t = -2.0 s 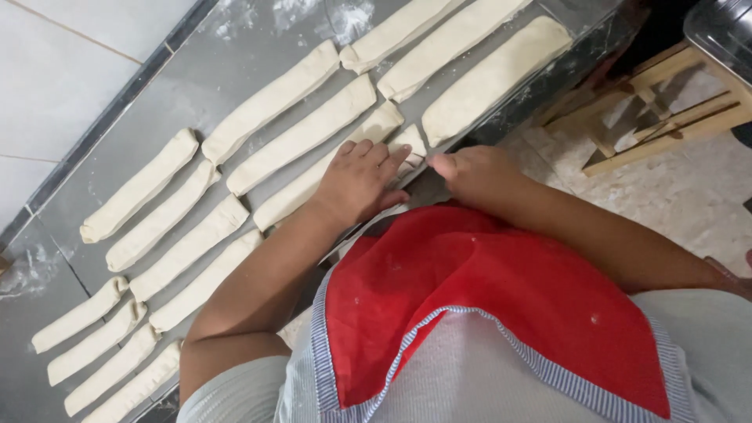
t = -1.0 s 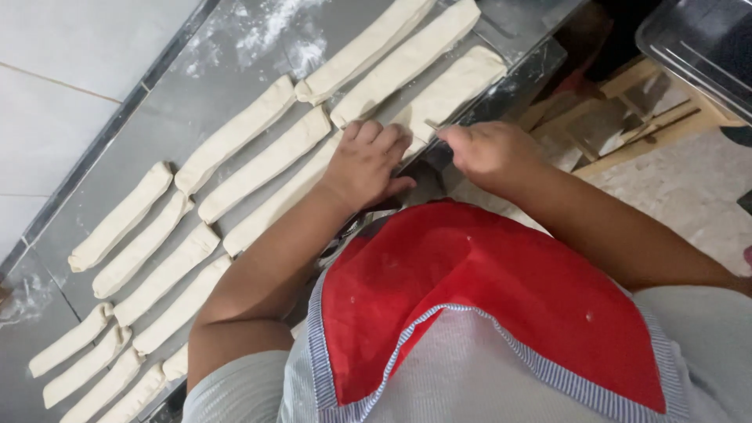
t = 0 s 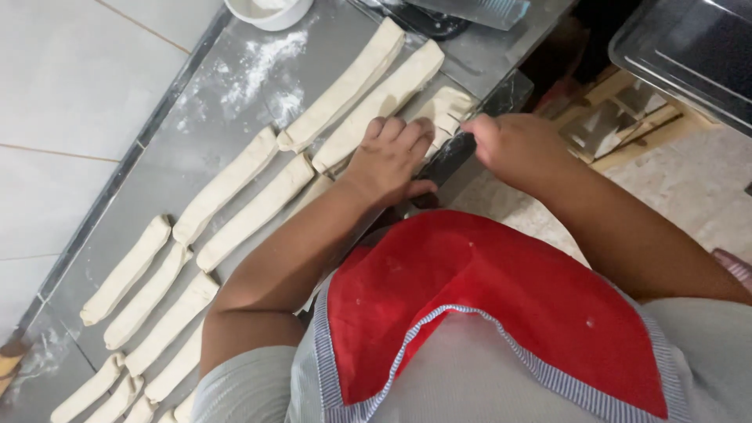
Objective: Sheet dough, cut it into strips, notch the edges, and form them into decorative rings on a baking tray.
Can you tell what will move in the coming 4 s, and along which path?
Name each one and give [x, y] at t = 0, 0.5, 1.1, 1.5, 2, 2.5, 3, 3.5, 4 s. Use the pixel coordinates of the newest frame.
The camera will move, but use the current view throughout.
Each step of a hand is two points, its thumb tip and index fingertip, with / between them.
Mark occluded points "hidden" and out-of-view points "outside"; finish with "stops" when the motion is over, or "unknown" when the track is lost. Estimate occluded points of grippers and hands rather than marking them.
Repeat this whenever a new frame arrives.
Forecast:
small knife: [456, 119] [474, 125] hidden hidden hidden hidden hidden hidden hidden
notched dough strip: [167, 418] [167, 418] [167, 418] [167, 418] [153, 419] outside outside outside outside
left hand: [436, 195]/[433, 138] [452, 174]/[447, 110] [302, 285]/[298, 271] outside outside outside outside outside outside
right hand: [475, 154]/[483, 139] [493, 133]/[496, 116] [555, 61]/[528, 51] [386, 140]/[389, 138] [161, 415]/[163, 394] [152, 422]/[143, 414] outside outside outside

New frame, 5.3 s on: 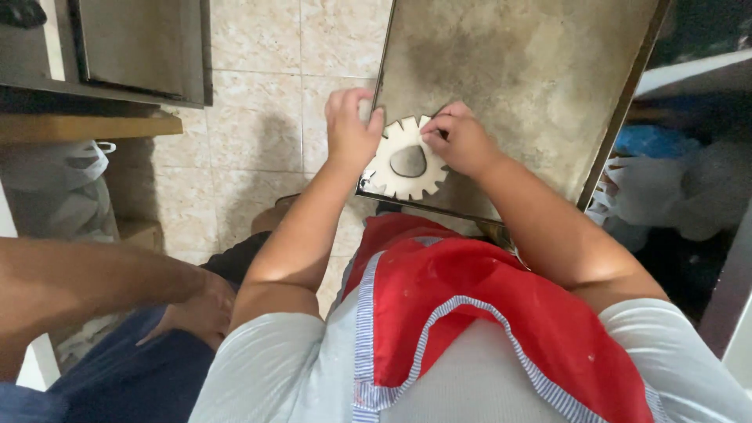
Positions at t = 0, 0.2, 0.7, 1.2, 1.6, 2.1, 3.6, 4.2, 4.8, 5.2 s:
notched dough strip: outside outside outside outside outside outside [509, 199] [511, 190] [517, 187] [507, 190]
left hand: [382, 113]/[373, 103] [368, 129]/[365, 124] [421, 124]/[415, 100] outside outside outside [541, 169]/[551, 153] [545, 179]/[549, 173] [545, 160]/[551, 157] [622, 201]/[630, 204]
right hand: [425, 137]/[424, 131] [421, 132]/[425, 127] [560, 210]/[559, 206] outside outside outside [541, 204]/[554, 192] [535, 189]/[549, 185] [533, 175]/[550, 175] [609, 335]/[607, 328]

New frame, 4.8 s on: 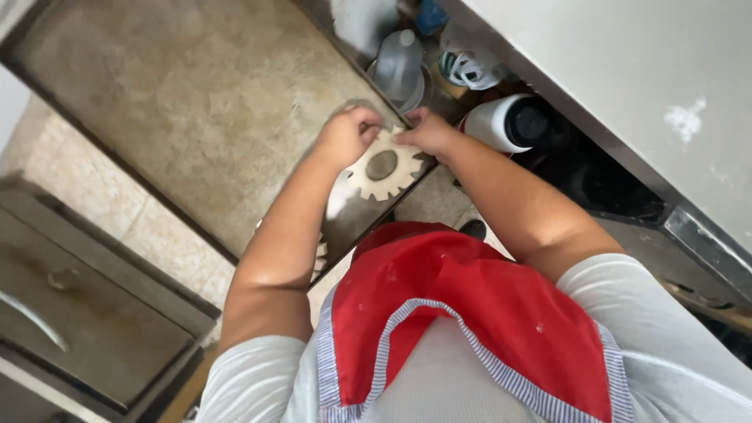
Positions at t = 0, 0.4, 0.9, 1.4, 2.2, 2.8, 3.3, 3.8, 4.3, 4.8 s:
notched dough strip: outside outside outside outside outside [302, 265] [242, 226] [234, 210] [241, 203] [229, 205]
left hand: [375, 129]/[377, 121] [433, 102]/[438, 98] outside outside outside [239, 268]/[209, 256] [184, 223]/[166, 206] [214, 191]/[220, 172] [203, 173]/[196, 156] [195, 182]/[182, 171]
right hand: [390, 138]/[407, 117] [540, 196]/[533, 193] outside outside outside [380, 213]/[379, 199] [281, 173]/[270, 161] [229, 186]/[214, 180] [224, 174]/[226, 169] [333, 219]/[332, 214]

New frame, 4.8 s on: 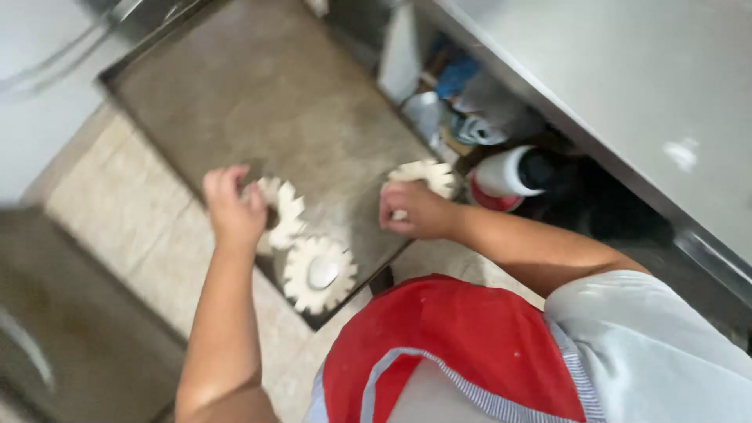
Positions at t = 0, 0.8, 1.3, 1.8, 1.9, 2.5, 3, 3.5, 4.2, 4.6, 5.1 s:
notched dough strip: outside outside outside outside outside outside [427, 208] [384, 168] [374, 155] [381, 156] [384, 157]
left hand: [256, 185]/[249, 172] outside outside outside outside outside [345, 211]/[337, 203] [338, 134]/[337, 139] [371, 120]/[371, 118] [392, 134]/[391, 122] [393, 122]/[392, 122]
right hand: [381, 223]/[381, 218] outside outside unknown

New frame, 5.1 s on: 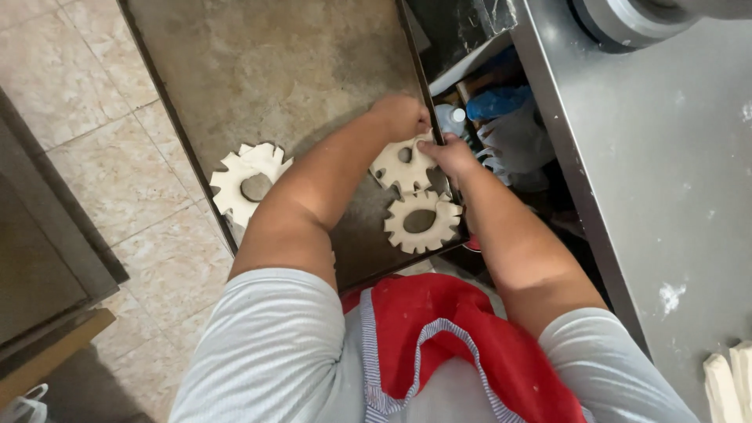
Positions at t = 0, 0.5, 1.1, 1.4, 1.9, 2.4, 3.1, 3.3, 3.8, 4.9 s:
left hand: [430, 130]/[428, 127] [420, 183]/[427, 146] [410, 200]/[397, 179] [414, 211]/[390, 201] [410, 214]/[397, 202] [439, 251]/[422, 230] [415, 214]/[396, 204] [415, 216]/[403, 207] [407, 203]/[388, 197] [406, 133]/[391, 110]
right hand: [414, 145]/[427, 141] [415, 142]/[429, 142] [445, 188]/[457, 176] [426, 202]/[438, 196] [429, 199]/[438, 190] [453, 213]/[461, 201] [428, 210]/[441, 198] [427, 207]/[436, 191] [425, 187]/[438, 185] [418, 162]/[427, 165]

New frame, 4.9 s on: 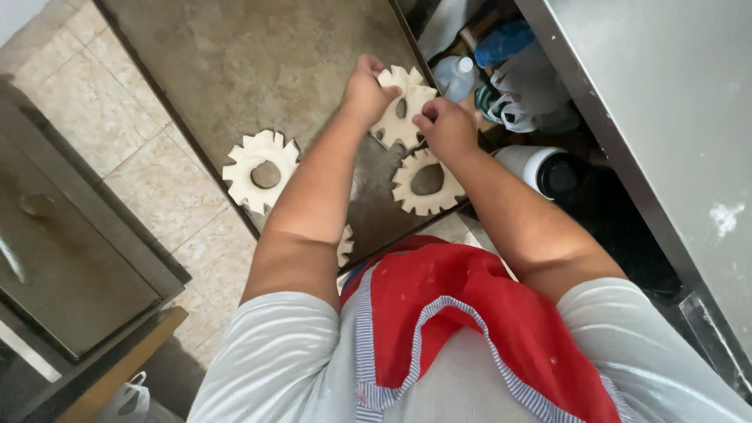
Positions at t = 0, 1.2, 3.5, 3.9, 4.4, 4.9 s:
small knife: hidden hidden outside outside [751, 323] [735, 289]
notched dough strip: [402, 107] hidden hidden [410, 127] stops
left hand: [398, 89]/[379, 68] [603, 269]/[611, 251] unknown
right hand: [415, 117]/[425, 119] [710, 416]/outside outside outside [724, 339]/[750, 330] [710, 310]/[722, 306]

